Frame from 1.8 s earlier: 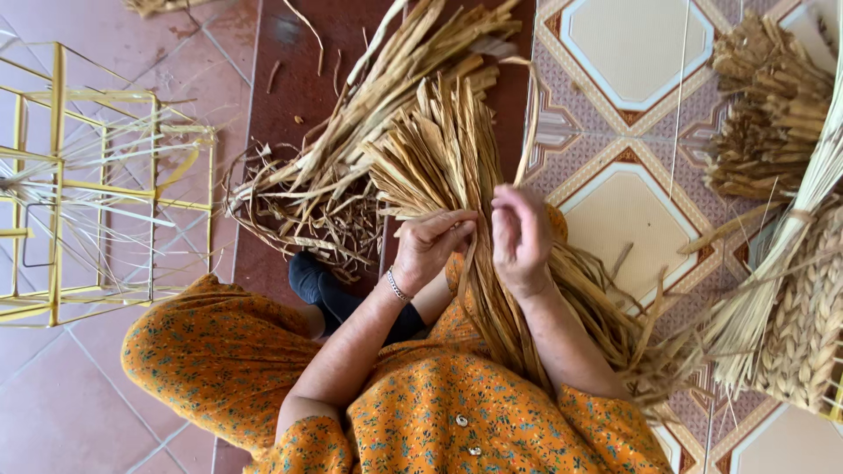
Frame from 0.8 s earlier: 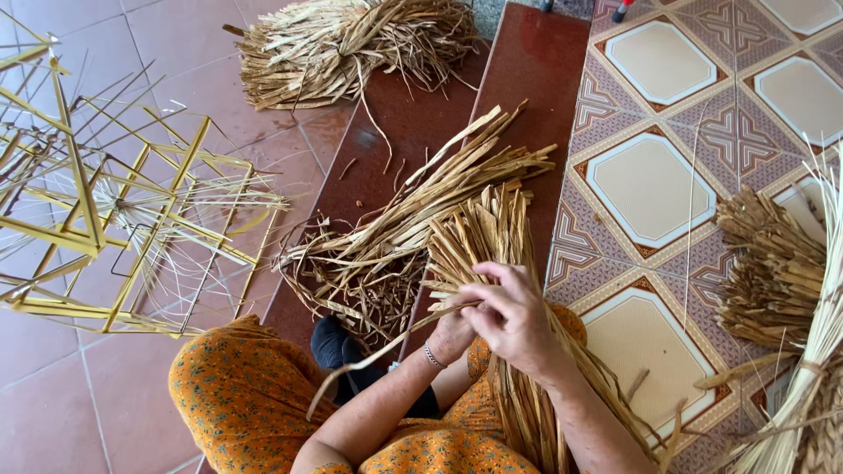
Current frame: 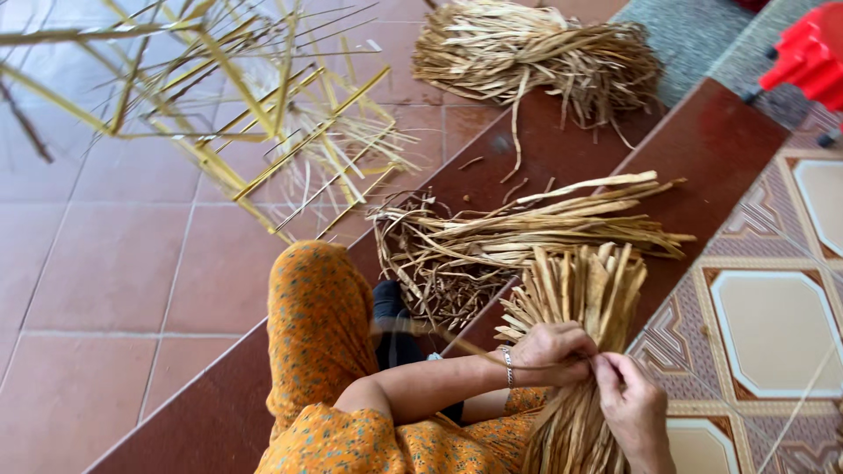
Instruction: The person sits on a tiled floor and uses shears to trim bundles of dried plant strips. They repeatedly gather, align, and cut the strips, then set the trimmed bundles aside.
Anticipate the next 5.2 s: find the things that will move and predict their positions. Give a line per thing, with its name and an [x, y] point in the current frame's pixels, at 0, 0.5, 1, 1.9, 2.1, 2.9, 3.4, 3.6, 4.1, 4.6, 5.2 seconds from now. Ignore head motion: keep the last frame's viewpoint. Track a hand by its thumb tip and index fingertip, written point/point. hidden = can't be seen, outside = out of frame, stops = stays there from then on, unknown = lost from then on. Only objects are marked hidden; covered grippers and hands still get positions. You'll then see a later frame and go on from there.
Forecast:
large tied bundle of dried strips: [577, 382] [580, 389] [593, 382] [589, 360] [591, 352] [575, 343] [566, 359] [565, 356] [570, 358] [576, 364] [571, 371]
left hand: [585, 363]/[586, 350] [592, 387]/[578, 373] [596, 414]/[576, 416] [587, 387]/[582, 391] [590, 396]/[591, 386] [565, 296]/[578, 297] [561, 312]/[574, 307] [560, 308]/[575, 299] [571, 313]/[578, 307] [569, 309]/[580, 308] [566, 316]/[559, 312]
right hand: [599, 361]/[602, 357] [600, 379]/[605, 375] [613, 394]/[624, 406] [601, 389]/[615, 393] [594, 384]/[607, 380] [597, 331]/[613, 341] [584, 316]/[589, 307] [578, 313]/[587, 310] [584, 311]/[588, 309] [588, 319]/[587, 309] [602, 315]/[604, 321]

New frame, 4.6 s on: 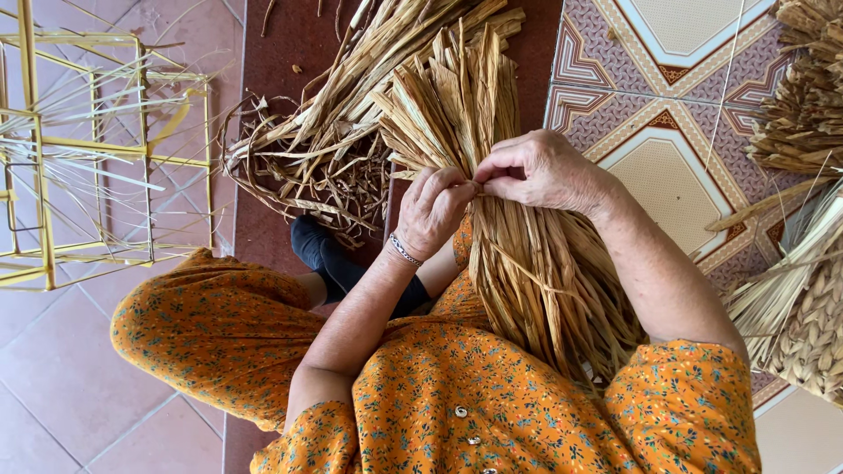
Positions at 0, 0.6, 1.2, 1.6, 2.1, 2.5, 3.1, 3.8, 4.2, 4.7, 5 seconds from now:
large tied bundle of dried strips: [511, 230] [516, 236] [506, 214] [577, 166] [599, 135] [617, 130] stops
black-handled metal shears: hidden hidden hidden hidden [451, 135] [441, 125] [489, 86] [792, 179] [639, 185] [576, 137] [574, 139]
left hand: [467, 189]/[469, 185] [475, 194]/[465, 196] [457, 169]/[467, 170] [467, 135]/[481, 124] [444, 179]/[422, 152] [428, 146]/[420, 147] [467, 127]/[467, 129] [599, 129]/[627, 114] [546, 61]/[549, 52] [535, 84]/[535, 78] [525, 84]/[528, 79]
right hand: [485, 188]/[479, 179] [502, 168]/[505, 174] [508, 161]/[528, 126] [599, 141]/[614, 69] [619, 70]/[655, 40] [617, 84]/[616, 85] [499, 152]/[512, 121] [829, 249]/[767, 162] [710, 213]/[609, 189] [627, 130]/[558, 161] [623, 133]/[550, 161]

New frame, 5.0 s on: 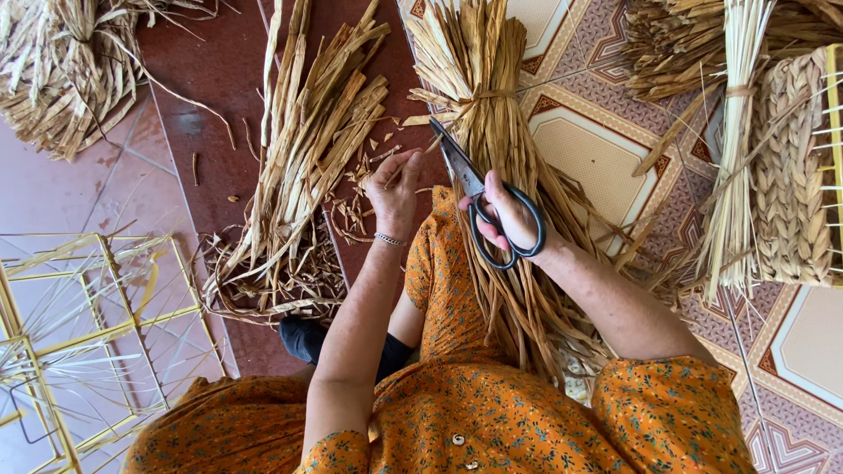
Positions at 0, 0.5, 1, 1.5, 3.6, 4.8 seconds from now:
large tied bundle of dried strips: [507, 158] [507, 158] [507, 158] [507, 158] hidden [765, 322]
black-handled metal shears: [474, 187] [465, 184] [425, 189] [389, 186] [379, 183] [379, 183]
loose bunch of dried strips: [298, 158] [298, 158] [298, 158] [298, 158] [298, 158] [256, 183]
left hand: [418, 158]/[419, 153] [412, 171]/[413, 169] [367, 251]/[363, 230] [362, 259]/[357, 244] [362, 232]/[358, 220] [311, 219]/[293, 203]
right hand: [497, 174]/[461, 211] [487, 172]/[450, 205] [394, 203]/[416, 193] [380, 218]/[401, 192] unknown

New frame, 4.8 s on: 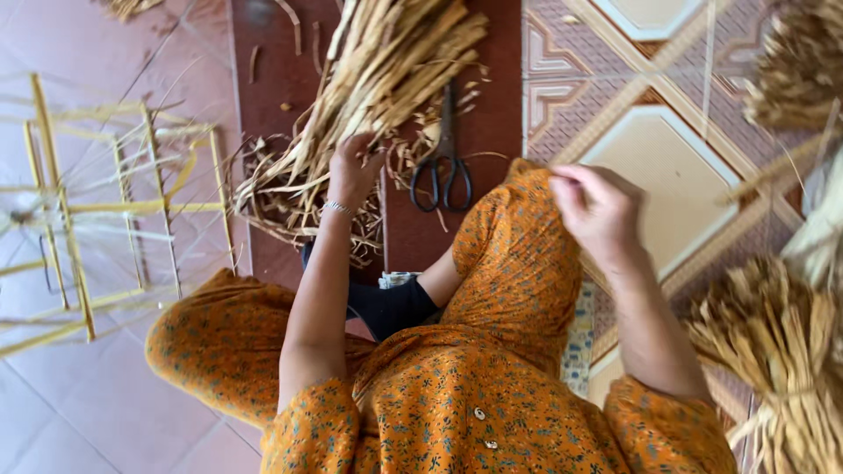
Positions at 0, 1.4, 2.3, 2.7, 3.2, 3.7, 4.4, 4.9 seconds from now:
black-handled metal shears: [445, 147] [482, 154] [636, 133] [624, 137] [609, 135] [565, 133] [494, 148] [491, 152]
loose bunch of dried strips: [358, 99] [375, 90] [416, 224] [373, 193] [343, 165] [392, 176] [401, 157] [401, 157]
left hand: [386, 155]/[372, 135] [419, 125]/[374, 60] [423, 231]/[437, 193] [376, 204]/[381, 164] [355, 164]/[339, 132] [433, 164]/[417, 140] [453, 135]/[456, 134] [454, 138]/[456, 138]
right hand: [561, 182]/[563, 177] [466, 143]/[472, 147] [586, 137]/[609, 125] [573, 143]/[599, 130] [561, 146]/[585, 131] [567, 150]/[545, 131] [494, 166]/[481, 153] [486, 169]/[475, 166]

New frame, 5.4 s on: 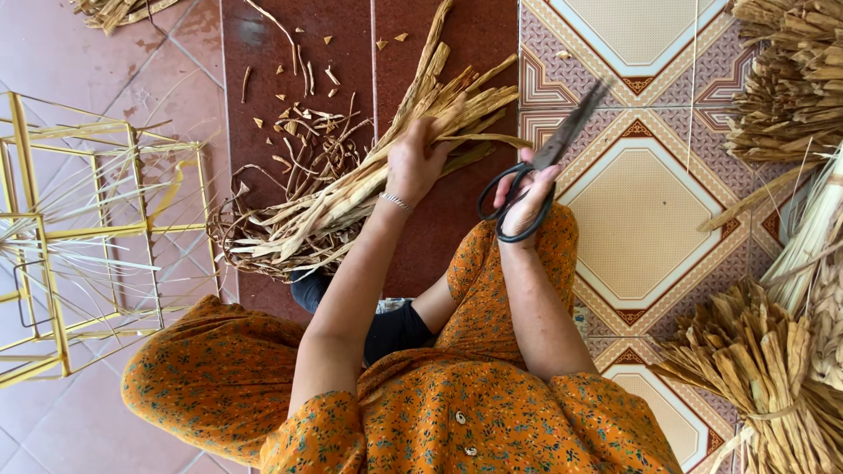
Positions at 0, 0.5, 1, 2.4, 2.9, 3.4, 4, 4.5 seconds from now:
black-handled metal shears: [544, 158] [524, 145] [495, 154] [533, 149] [491, 150] [483, 153] [481, 160] [468, 164]
left hand: [442, 143]/[431, 127] [441, 146]/[443, 148] [431, 175]/[427, 173] [428, 130]/[428, 121] [425, 152]/[428, 156] [407, 168]/[413, 169] [411, 144]/[411, 146] [436, 131]/[436, 126]
right hand: [556, 171]/[519, 152] [532, 159]/[503, 149] [507, 164]/[482, 150] [557, 151]/[512, 148] [506, 163]/[483, 147] [495, 167]/[474, 151] [475, 174]/[471, 158] [476, 179]/[461, 163]

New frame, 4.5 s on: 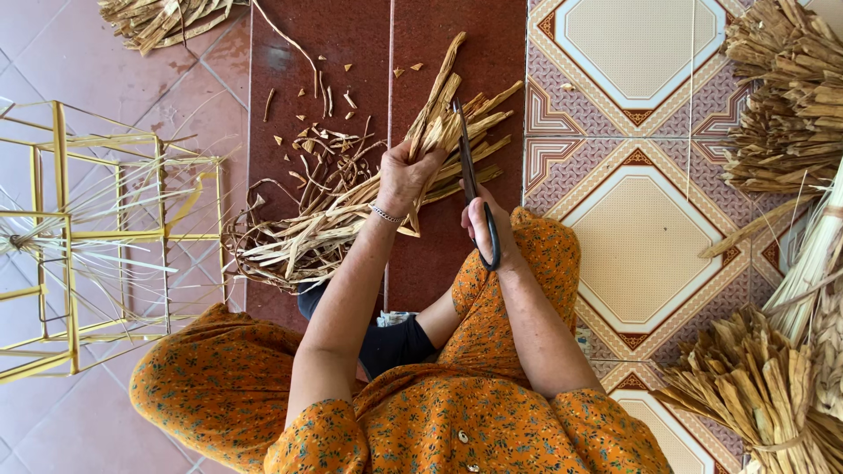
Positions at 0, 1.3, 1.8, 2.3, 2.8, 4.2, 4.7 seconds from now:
black-handled metal shears: [470, 184] [530, 170] [486, 175] [472, 182] [515, 167] [495, 166] [485, 175]
left hand: [440, 152]/[440, 148] [444, 137]/[444, 132] [435, 155]/[434, 158] [447, 156]/[449, 154] [400, 123]/[396, 126] [438, 156]/[425, 145] [455, 150]/[455, 146]
right hand: [477, 198]/[463, 183] [548, 177]/[508, 174] [492, 188]/[477, 173] [471, 196]/[467, 187] [530, 174]/[492, 175] [494, 180]/[482, 170] [491, 187]/[475, 184]

